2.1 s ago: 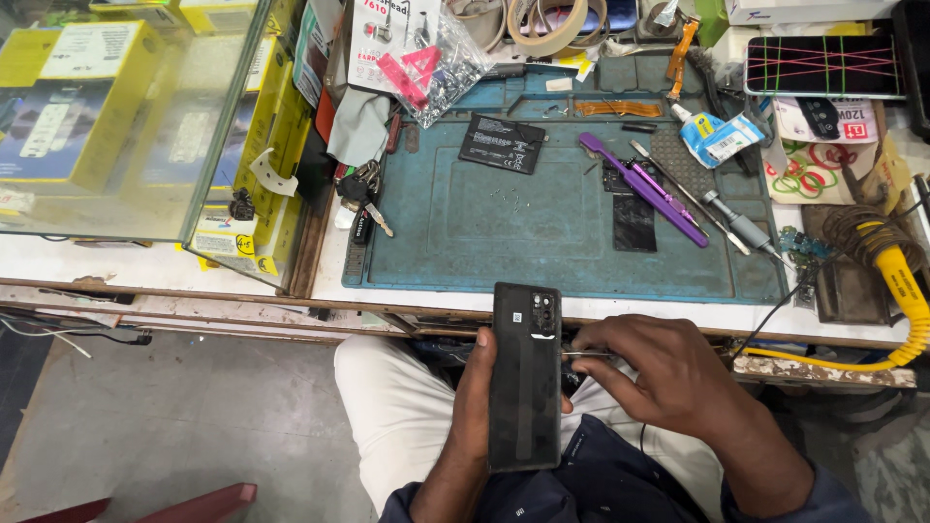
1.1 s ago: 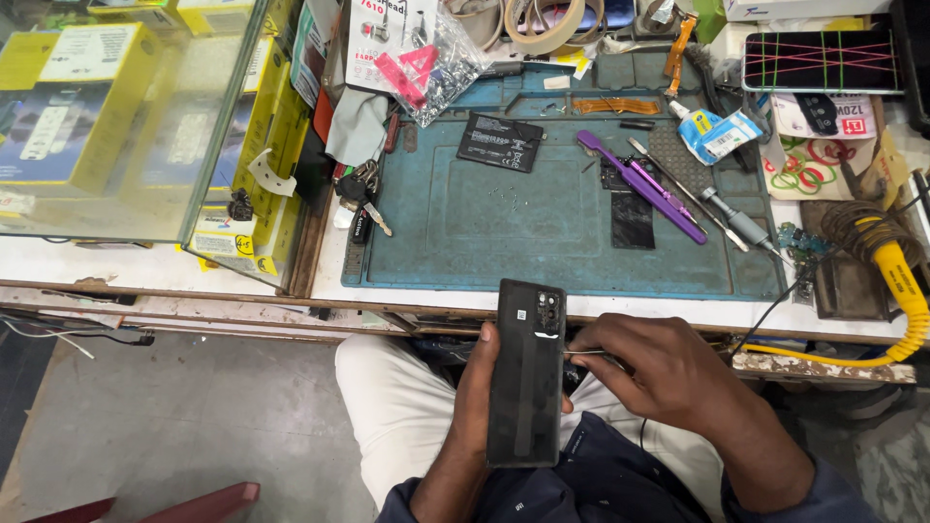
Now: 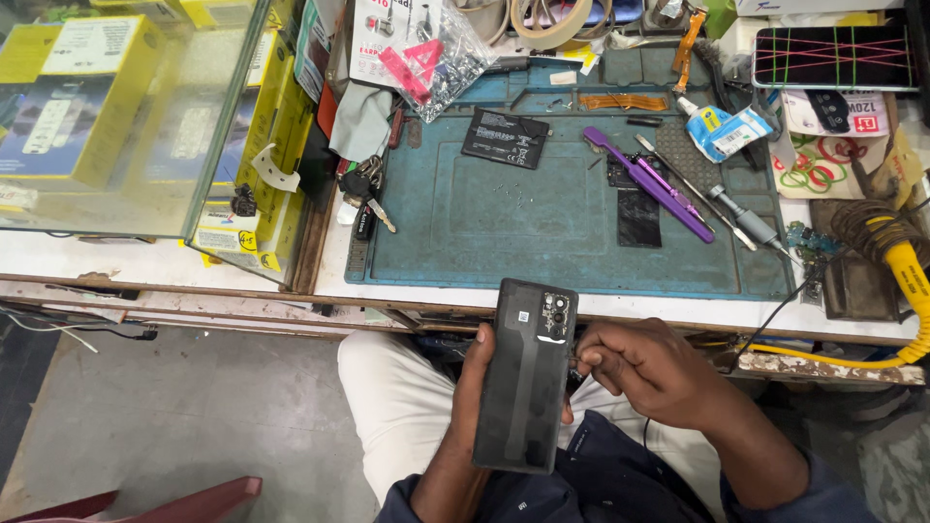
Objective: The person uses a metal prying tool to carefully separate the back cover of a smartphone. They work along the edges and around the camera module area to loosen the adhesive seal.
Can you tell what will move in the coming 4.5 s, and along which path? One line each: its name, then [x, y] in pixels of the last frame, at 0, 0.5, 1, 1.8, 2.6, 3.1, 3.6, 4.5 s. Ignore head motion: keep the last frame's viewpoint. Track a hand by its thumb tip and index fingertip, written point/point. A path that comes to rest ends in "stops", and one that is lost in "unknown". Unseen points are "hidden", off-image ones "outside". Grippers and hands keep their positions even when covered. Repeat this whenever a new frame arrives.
metal tweezers: hidden hidden [605, 364] hidden [597, 357] [575, 353] [600, 361] [596, 352]
left hand: [476, 326]/[558, 347] [477, 324]/[566, 335] [474, 325]/[557, 324] [478, 327]/[553, 350] [480, 326]/[551, 341] [479, 323]/[560, 324] stops
right hand: [584, 352]/[584, 369] [591, 350]/[577, 372] [575, 384]/[574, 361] [583, 362]/[581, 341] [579, 369]/[591, 350] [587, 362]/[587, 348] [579, 372]/[588, 356] [581, 361]/[588, 350]

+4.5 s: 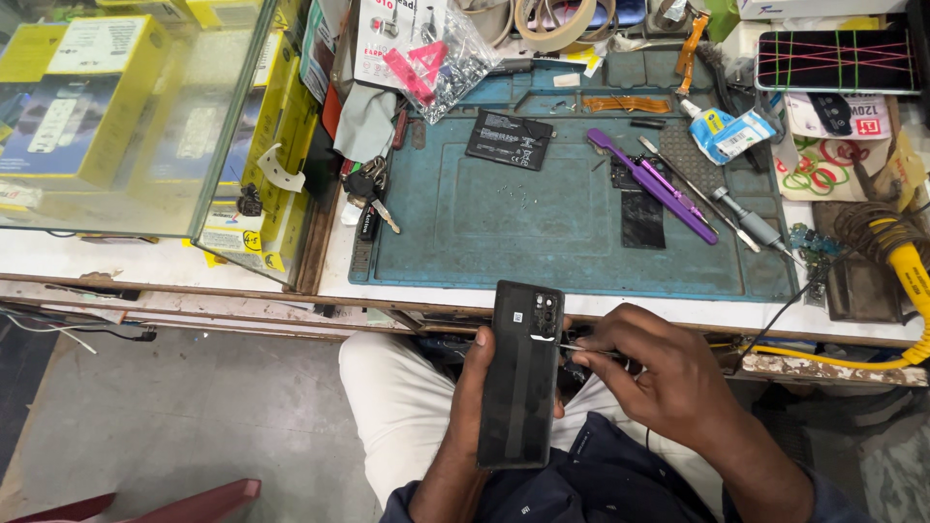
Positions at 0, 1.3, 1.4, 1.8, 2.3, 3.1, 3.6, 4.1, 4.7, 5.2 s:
metal tweezers: [596, 352] [605, 350] [605, 350] [572, 344] [596, 348] [602, 356] [571, 343] [602, 349] [574, 342] [576, 343]
left hand: [476, 325]/[555, 322] [484, 325]/[557, 324] [483, 324]/[562, 324] [482, 325]/[560, 321] [481, 326]/[557, 328] [482, 327]/[558, 327] [481, 328]/[554, 327] [481, 330]/[554, 343] stops
right hand: [581, 361]/[588, 349] [578, 363]/[587, 332] [584, 360]/[592, 339] [585, 347]/[589, 342] [581, 360]/[588, 345] [578, 369]/[579, 338] [585, 349]/[582, 342] [580, 356]/[586, 340] [590, 349]/[580, 331] [589, 349]/[585, 339]

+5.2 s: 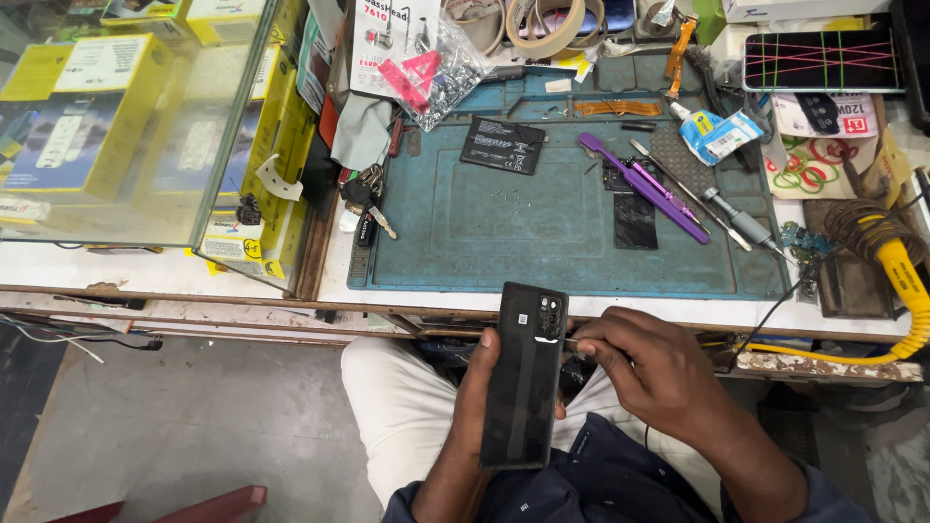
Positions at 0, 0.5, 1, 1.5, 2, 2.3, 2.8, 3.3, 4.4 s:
metal tweezers: [573, 341] [601, 353] [571, 338] [570, 337] [582, 342] hidden hidden hidden [687, 349]
left hand: [481, 331]/[554, 337] [479, 329]/[552, 342] [480, 329]/[555, 331] [477, 333]/[549, 350] [478, 333]/[547, 340] [478, 332]/[549, 347] [472, 330]/[545, 324] [466, 329]/[543, 338] [441, 347]/[511, 299]
right hand: [585, 348]/[582, 338] [576, 358]/[582, 342] [587, 346]/[574, 331] [581, 345]/[579, 337] [576, 350]/[579, 339] [583, 341]/[567, 329] [601, 337]/[593, 330] [600, 349]/[591, 336] [679, 313]/[652, 269]

